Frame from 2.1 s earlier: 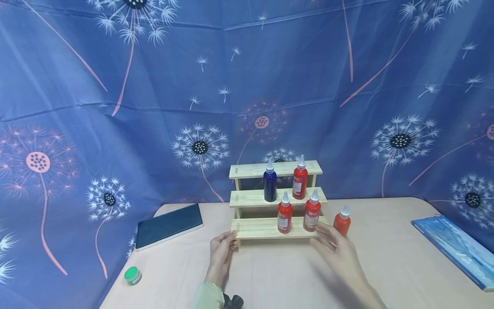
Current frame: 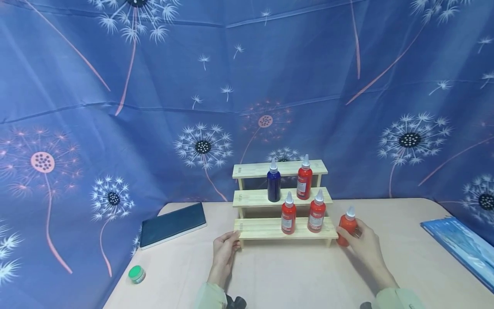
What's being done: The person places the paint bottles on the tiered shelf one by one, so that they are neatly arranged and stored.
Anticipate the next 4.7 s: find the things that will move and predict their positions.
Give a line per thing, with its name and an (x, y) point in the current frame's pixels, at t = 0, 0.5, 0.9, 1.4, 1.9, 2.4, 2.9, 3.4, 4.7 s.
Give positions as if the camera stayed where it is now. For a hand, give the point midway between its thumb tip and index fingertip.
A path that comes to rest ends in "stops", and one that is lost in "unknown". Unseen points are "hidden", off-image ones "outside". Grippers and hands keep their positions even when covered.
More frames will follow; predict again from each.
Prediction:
orange paint bottle with white cap: (347, 227) (352, 231) (354, 237) (338, 241) (313, 242) (285, 241) (270, 236) (263, 225) (259, 214)
right hand: (350, 225) (354, 228) (357, 232) (341, 237) (314, 238) (285, 237) (270, 233) (263, 222) (261, 211)

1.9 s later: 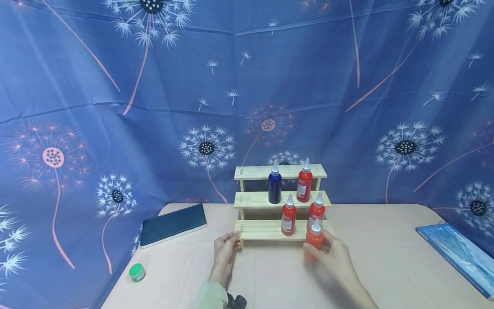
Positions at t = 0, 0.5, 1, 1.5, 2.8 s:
orange paint bottle with white cap: (313, 242) (287, 240) (272, 235) (264, 225) (261, 215)
right hand: (314, 239) (286, 237) (271, 233) (264, 222) (262, 212)

